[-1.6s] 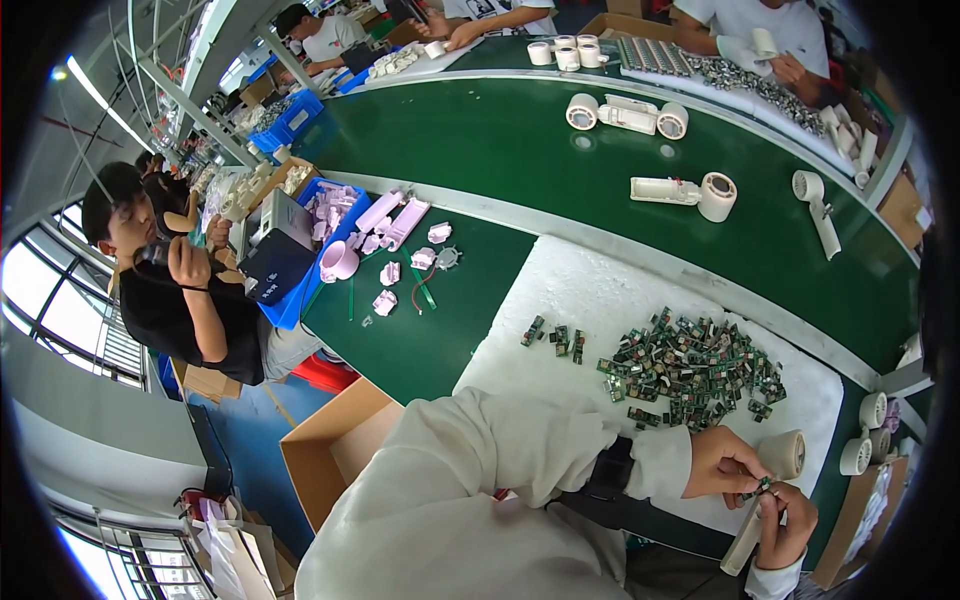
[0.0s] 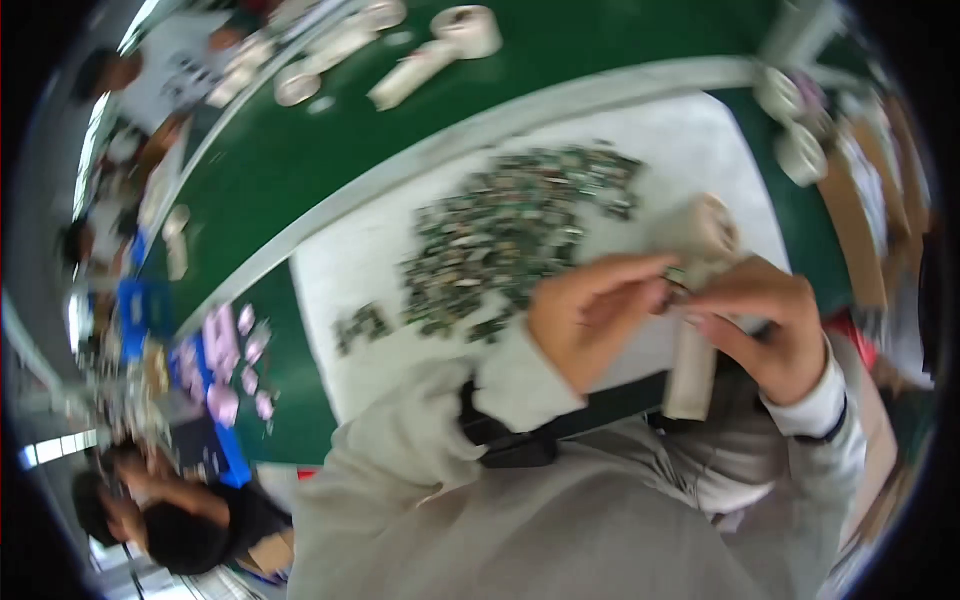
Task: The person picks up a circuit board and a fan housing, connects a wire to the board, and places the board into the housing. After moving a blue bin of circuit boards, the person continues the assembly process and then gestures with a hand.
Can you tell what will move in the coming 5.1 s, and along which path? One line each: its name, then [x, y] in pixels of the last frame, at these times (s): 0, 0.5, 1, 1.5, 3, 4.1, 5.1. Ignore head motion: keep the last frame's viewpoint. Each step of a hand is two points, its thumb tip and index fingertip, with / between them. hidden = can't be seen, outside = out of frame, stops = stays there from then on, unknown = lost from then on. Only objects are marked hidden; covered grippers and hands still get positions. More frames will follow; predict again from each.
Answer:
cream fan housing: [699, 300] [699, 300] [699, 300] [699, 300] [750, 101] outside outside
cream fan housing: [438, 52] [438, 52] [438, 52] [438, 52] [438, 52] [599, 16] [686, 301]
small green circuit board: [674, 283] [663, 305] [677, 301] [666, 301] hidden hidden hidden
small green circuit board: hidden hidden hidden hidden [719, 249] [689, 358] [704, 267]
left hand: [676, 308]/[692, 275] [648, 316]/[662, 281] [662, 315]/[680, 277] [641, 315]/[669, 285] [689, 262]/[689, 232] [644, 364]/[696, 341] [695, 293]/[710, 256]
right hand: [721, 335]/[714, 314] [703, 343]/[700, 325] [720, 318]/[725, 305] [695, 330]/[704, 318] [790, 99]/[777, 105] [619, 8]/outside [686, 334]/[671, 308]

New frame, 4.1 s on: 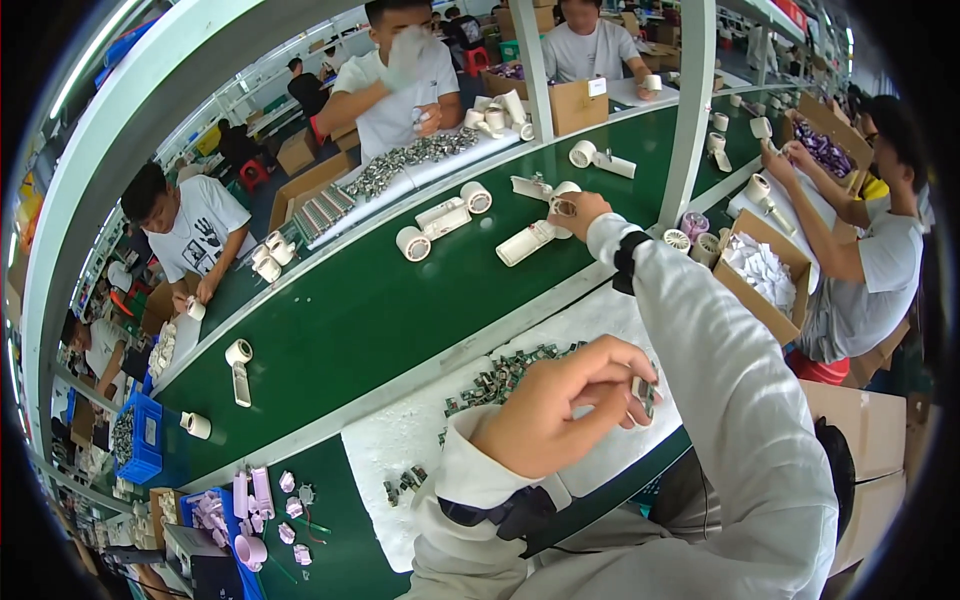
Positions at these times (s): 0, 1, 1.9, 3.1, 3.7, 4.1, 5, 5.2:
cream fan housing: [535, 235] [653, 404] stops
small green circuit board: [645, 391] [640, 366] [614, 409] [612, 406] [612, 422] [603, 405] [613, 411] [614, 416]
left hand: [627, 406]/[644, 383] [641, 380]/[642, 360] [619, 420]/[609, 401] [621, 417]/[608, 395] [624, 430]/[615, 408] [614, 418]/[602, 392] [617, 424]/[609, 401] [622, 429]/[614, 407]
right hand: [548, 225]/[556, 204] [652, 422]/[636, 412] [639, 404]/[634, 402] [638, 411]/[638, 403] [642, 424]/[635, 416] [642, 405]/[637, 397] [647, 414]/[640, 408] [645, 420]/[638, 412]

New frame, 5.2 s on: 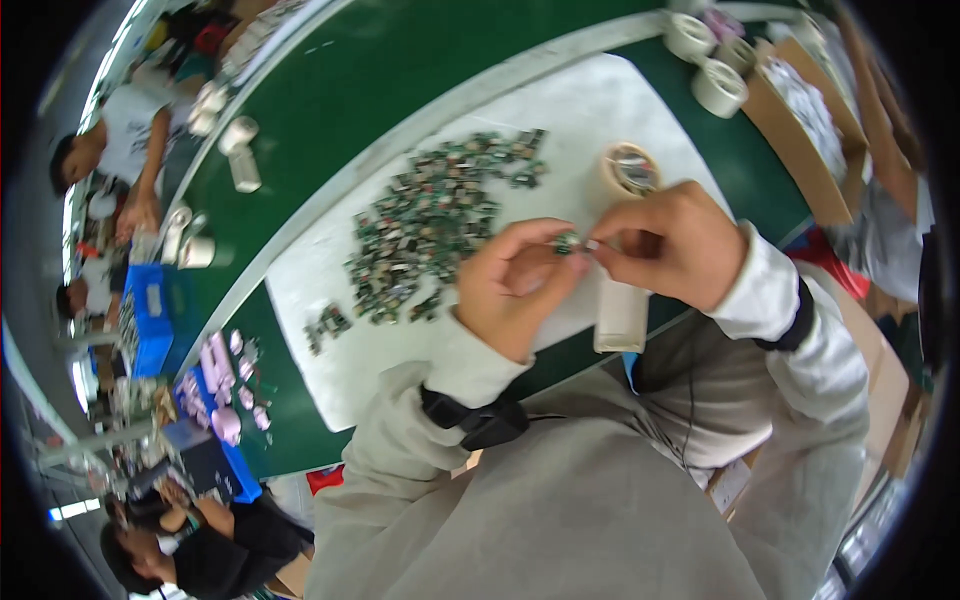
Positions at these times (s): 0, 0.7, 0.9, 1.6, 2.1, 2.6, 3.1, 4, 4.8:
cream fan housing: [626, 247] [626, 247] [626, 247] [626, 247] [626, 247] [626, 247] [626, 247] [626, 247] [546, 269]
small green circuit board: [567, 243] [570, 240] [575, 235] [567, 238] [578, 249] [537, 224] [528, 235] [525, 257] [511, 255]
left hand: [576, 265]/[569, 229] [583, 258]/[569, 229] [578, 255]/[569, 218] [557, 260]/[560, 224] [559, 270]/[570, 242] [529, 249]/[530, 217] [521, 255]/[517, 224] [511, 277]/[514, 245] [478, 303]/[472, 274]
right hand: [612, 259]/[604, 244] [612, 252]/[607, 237] [617, 246]/[614, 232] [603, 246]/[596, 231] [599, 255]/[596, 240] [573, 234]/[569, 220] [560, 249]/[561, 237] [553, 270]/[550, 261] [548, 258]/[549, 250]

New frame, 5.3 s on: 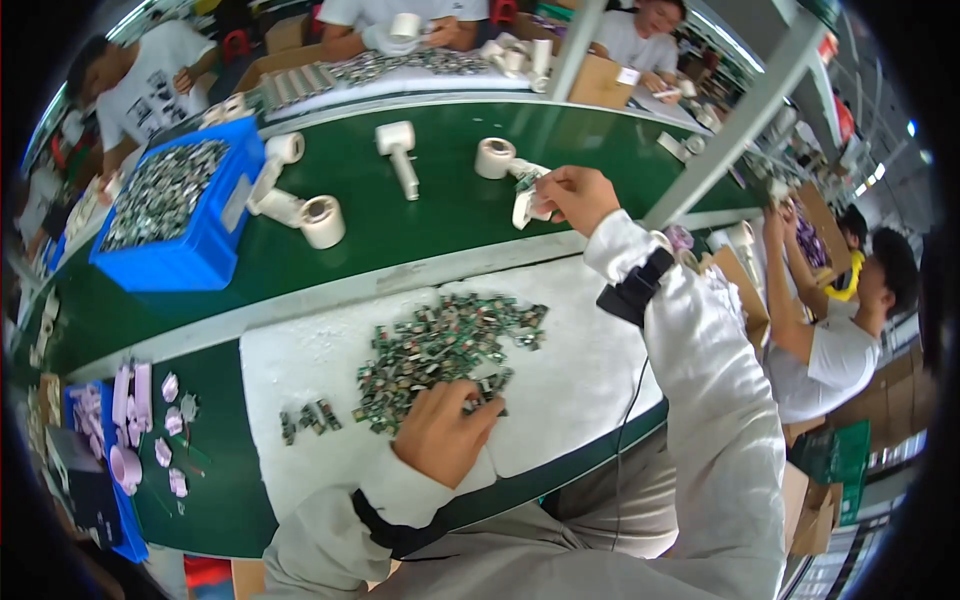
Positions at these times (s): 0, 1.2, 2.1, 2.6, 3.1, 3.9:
cream fan housing: [528, 195] [501, 215] stops
cream fan housing: [399, 154] [582, 351] [583, 434] [601, 405] [563, 349] [546, 369]
small green circuit board: [528, 183] [467, 203] hidden hidden hidden hidden
small green circuit board: hidden [484, 441] [545, 442] [565, 419] [502, 402] [502, 402]
blue bin of circuit boards: [177, 210] [177, 210] [177, 210] [177, 210] [177, 210] [252, 201]
left hand: [486, 423]/[496, 407] [480, 454]/[495, 436] [549, 452]/[559, 435] [571, 432]/[569, 419] [460, 394]/[448, 367] [211, 206]/[224, 227]
right hand: [538, 185]/[536, 189] [578, 421]/[589, 410] [542, 399]/[543, 372] [621, 423]/[607, 392] [589, 379]/[568, 370] [556, 330]/[541, 316]

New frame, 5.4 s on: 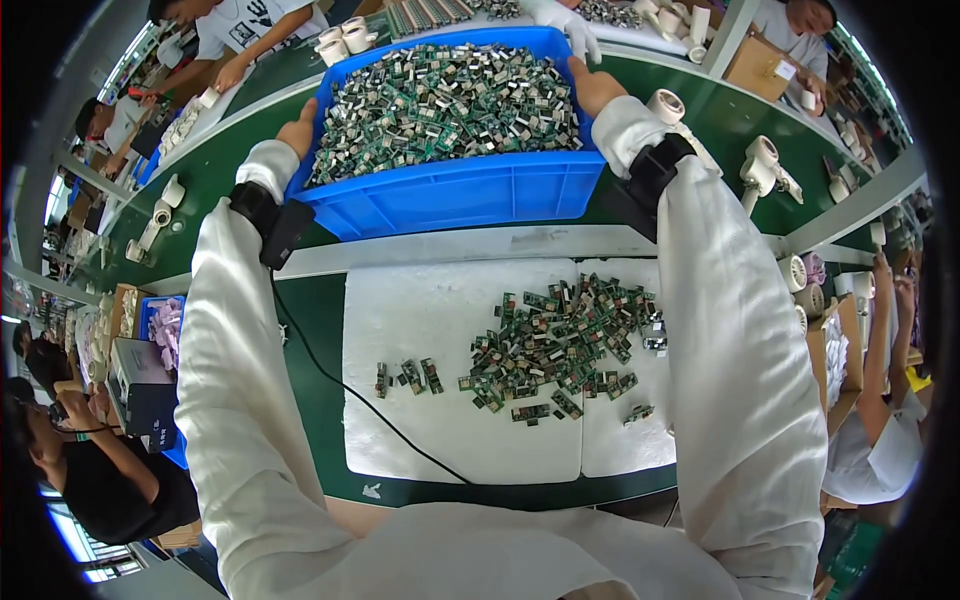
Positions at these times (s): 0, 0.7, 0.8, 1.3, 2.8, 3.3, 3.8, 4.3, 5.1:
cream fan housing: hidden [719, 394] [719, 394] [719, 394] [719, 394] [719, 394] [719, 394] [719, 394] [717, 366]
small green circuit board: [638, 412] [638, 412] [638, 412] [638, 412] [638, 412] [638, 412] [638, 412] [638, 412] [613, 413]
blue bin of circuit boards: [447, 132] [467, 129] [453, 131] [453, 49] [269, 388] [267, 388] [274, 369] [261, 391] [261, 391]
left hand: [316, 97]/[304, 121] [327, 101]/[322, 104] [334, 104]/[329, 105] [216, 37]/[236, 48] [222, 514]/[238, 483] [225, 513]/[237, 478] [215, 489]/[234, 453] [239, 515]/[279, 522] [633, 403]/[629, 383]
right hand: [565, 60]/[579, 90] [584, 54]/[602, 93] [584, 58]/[603, 97] outside [224, 191]/[278, 209] [249, 153]/[298, 181] [776, 10]/outside [918, 263]/[903, 299] [718, 348]/[741, 300]

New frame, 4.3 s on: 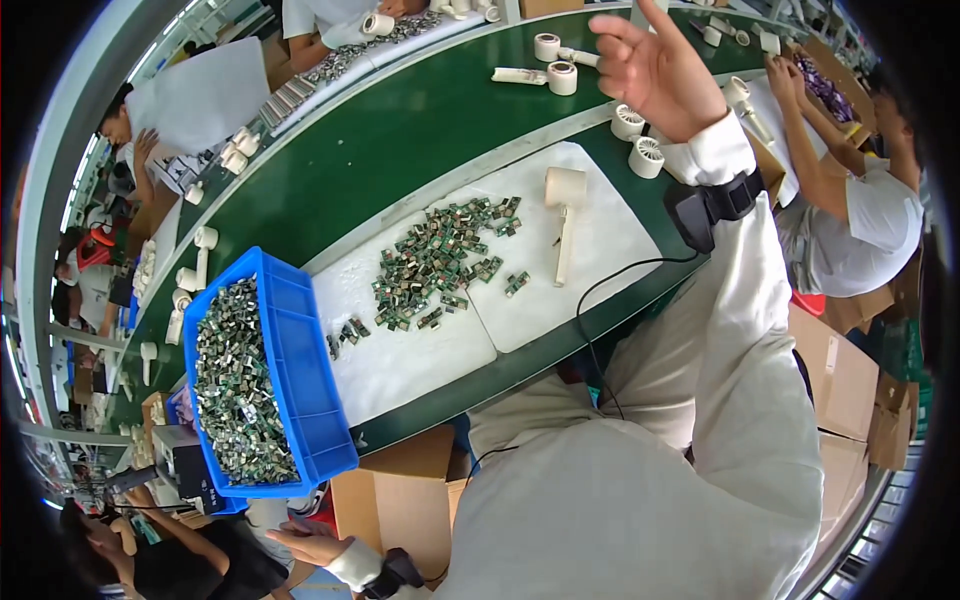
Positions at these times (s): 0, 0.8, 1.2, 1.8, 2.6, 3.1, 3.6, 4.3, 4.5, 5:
cream fan housing: [564, 214] [560, 217] [561, 211] [578, 200] stops
cream fan housing: [540, 76] [540, 76] [540, 76] [540, 76] [536, 81] [567, 281] stops
small green circuit board: [516, 282] [505, 298] [499, 305] [532, 304] [526, 294] [521, 287] [505, 283] [531, 271] [543, 268] [541, 266]
left hand: [271, 516]/[307, 515] [525, 289]/[511, 274] [526, 296]/[517, 292] [547, 295]/[534, 296] [562, 263]/[552, 262] [525, 255]/[525, 254] [509, 285]/[510, 260] [533, 283]/[535, 265] stops
right hand: [661, 7]/[633, 39] [559, 206]/[569, 164] [558, 219]/[548, 173] [564, 115]/[586, 95] [559, 103]/[535, 75] [597, 255]/[555, 248] [567, 300]/[551, 288] [567, 282]/[559, 274] [565, 288]/[562, 279] [560, 278]/[557, 270]

